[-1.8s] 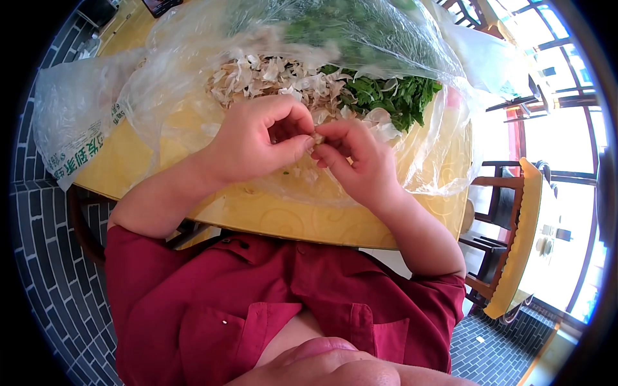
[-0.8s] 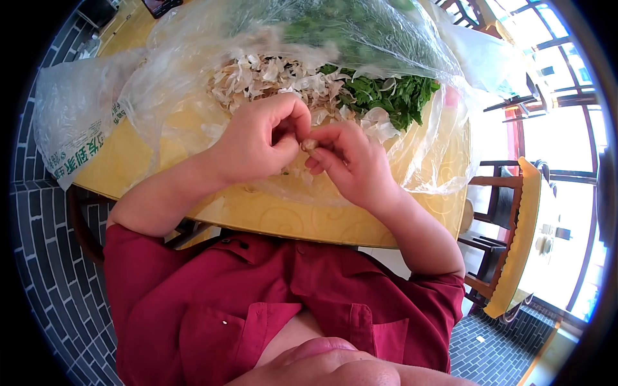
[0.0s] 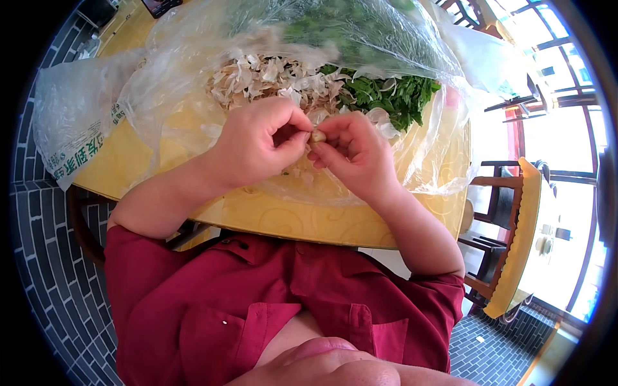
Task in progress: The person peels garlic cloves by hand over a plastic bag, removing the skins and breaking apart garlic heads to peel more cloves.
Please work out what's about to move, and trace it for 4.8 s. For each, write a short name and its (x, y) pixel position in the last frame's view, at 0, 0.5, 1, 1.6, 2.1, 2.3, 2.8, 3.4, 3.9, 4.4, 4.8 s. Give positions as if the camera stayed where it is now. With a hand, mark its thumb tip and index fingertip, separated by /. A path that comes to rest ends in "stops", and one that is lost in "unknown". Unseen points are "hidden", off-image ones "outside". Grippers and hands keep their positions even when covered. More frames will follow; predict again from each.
garlic clove: (318, 136) (326, 130) (325, 129) (317, 141) (331, 134) (332, 132) (347, 127) (323, 145) stops
left hand: (302, 136)/(301, 128) (291, 120)/(292, 108) (304, 137)/(305, 125) (292, 129)/(292, 124) (293, 130)/(293, 127) (290, 127)/(292, 124) (273, 101)/(276, 97) (299, 139)/(310, 129) (299, 143)/(300, 140) (294, 124)/(304, 116) (303, 139)/(303, 131)
right hand: (319, 146)/(322, 128) (327, 140)/(329, 120) (324, 139)/(333, 118) (322, 150)/(320, 131) (335, 137)/(327, 118) (341, 137)/(327, 114) (360, 131)/(342, 97) (329, 155)/(327, 91) (326, 157)/(316, 105) (326, 151)/(323, 103) (324, 153)/(322, 106)

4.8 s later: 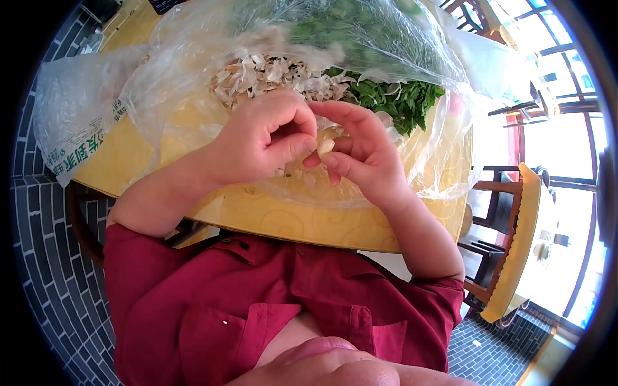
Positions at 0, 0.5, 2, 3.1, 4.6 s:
garlic clove: (325, 148) (350, 141) hidden hidden hidden
garlic head: (277, 160) (277, 160) (305, 188) (291, 155) hidden
garlic clove: hidden hidden hidden (337, 138) (329, 154)
left hand: (308, 142)/(307, 133) (271, 179)/(278, 138) (318, 196)/(344, 151) (296, 168)/(306, 142) (303, 159)/(304, 153)
right hand: (328, 156)/(328, 108) (349, 143)/(338, 130) (308, 175)/(317, 169) (354, 131)/(329, 127) (324, 161)/(321, 145)

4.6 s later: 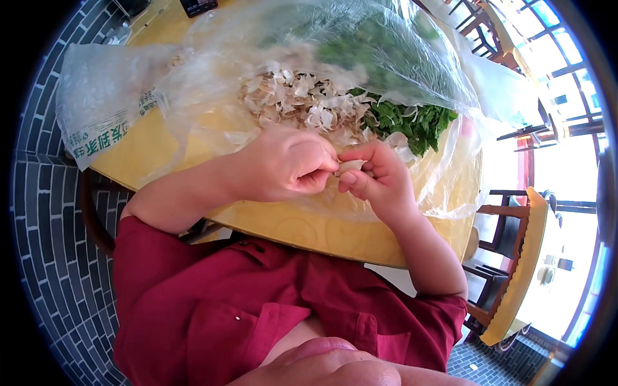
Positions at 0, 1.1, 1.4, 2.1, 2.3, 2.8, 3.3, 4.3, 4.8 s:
garlic clove: (349, 168) (347, 165) (371, 145) (352, 149) (345, 154) (341, 159) (340, 160) (347, 151) (344, 154)
left hand: (325, 171)/(327, 166) (326, 157)/(330, 149) (319, 140)/(323, 131) (326, 124)/(334, 120) (335, 152)/(340, 144) (330, 157)/(333, 152) (327, 157)/(331, 151) (335, 154)/(340, 144) (330, 152)/(336, 145)
right hand: (343, 175)/(342, 159) (343, 168)/(348, 147) (363, 158)/(356, 136) (346, 160)/(336, 136) (339, 165)/(332, 138) (335, 173)/(339, 138) (335, 173)/(338, 140) (340, 166)/(344, 147) (336, 169)/(342, 147)

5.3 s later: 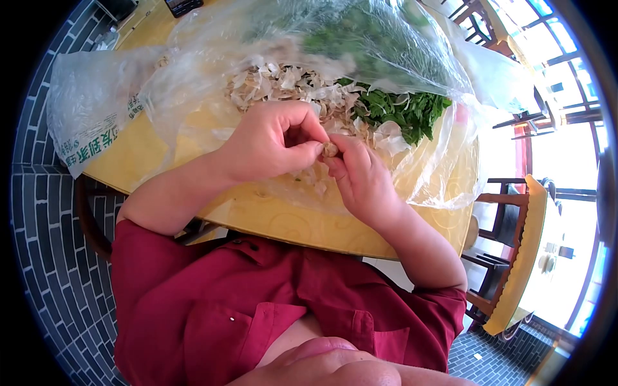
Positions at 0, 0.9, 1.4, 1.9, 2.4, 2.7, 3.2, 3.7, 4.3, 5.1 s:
garlic clove: (329, 150) (333, 148) (345, 136) (335, 142) (331, 150) (329, 152) (329, 152) (336, 147) (348, 134) (330, 145)
left hand: (314, 148)/(319, 141) (313, 144)/(315, 139) (305, 107)/(314, 105) (323, 141)/(325, 132) (320, 151)/(324, 143) (315, 150)/(320, 145) (314, 149)/(318, 142) (315, 148)/(322, 138) (312, 119)/(322, 110) (316, 143)/(325, 133)
right hand: (329, 163)/(330, 137) (326, 160)/(332, 136) (344, 143)/(335, 126) (334, 155)/(337, 135) (324, 163)/(341, 142) (322, 164)/(341, 146) (323, 165)/(343, 146) (327, 158)/(349, 141) (344, 144)/(345, 126) (326, 156)/(333, 139)

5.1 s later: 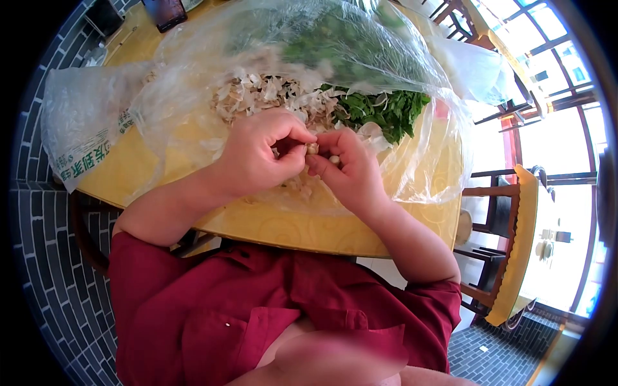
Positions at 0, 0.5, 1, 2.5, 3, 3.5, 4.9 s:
left hand: (298, 147)/(306, 138) (296, 145)/(302, 140) (300, 149)/(309, 140) (298, 131)/(308, 115) (304, 146)/(306, 135) (298, 142)/(302, 136) (297, 151)/(301, 145)
right hand: (308, 159)/(314, 143) (306, 163)/(313, 146) (311, 162)/(320, 142) (319, 152)/(319, 132) (314, 156)/(319, 138) (314, 156)/(316, 136) (315, 163)/(313, 144)

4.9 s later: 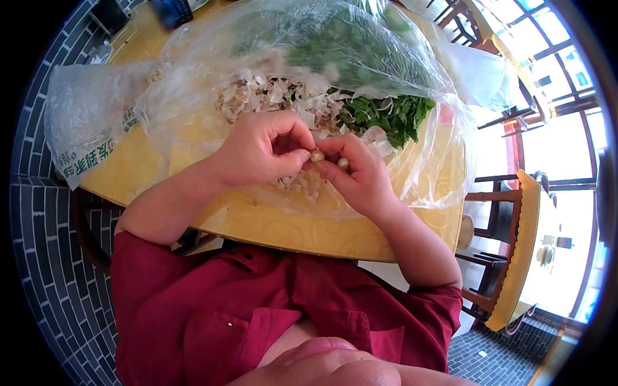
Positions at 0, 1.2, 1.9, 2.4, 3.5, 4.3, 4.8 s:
garlic clove: (317, 155) (317, 156) (329, 145) (347, 133) (324, 147) (318, 152) (317, 156)
left hand: (302, 154)/(306, 148) (305, 150)/(306, 143) (294, 131)/(295, 123) (289, 124)/(298, 120) (308, 150)/(310, 140) (299, 148)/(298, 145) (300, 144)/(297, 143)
right hand: (319, 166)/(318, 148) (315, 166)/(320, 145) (330, 157)/(335, 136) (349, 139)/(349, 119) (319, 156)/(328, 141) (315, 162)/(325, 144) (318, 167)/(323, 144)

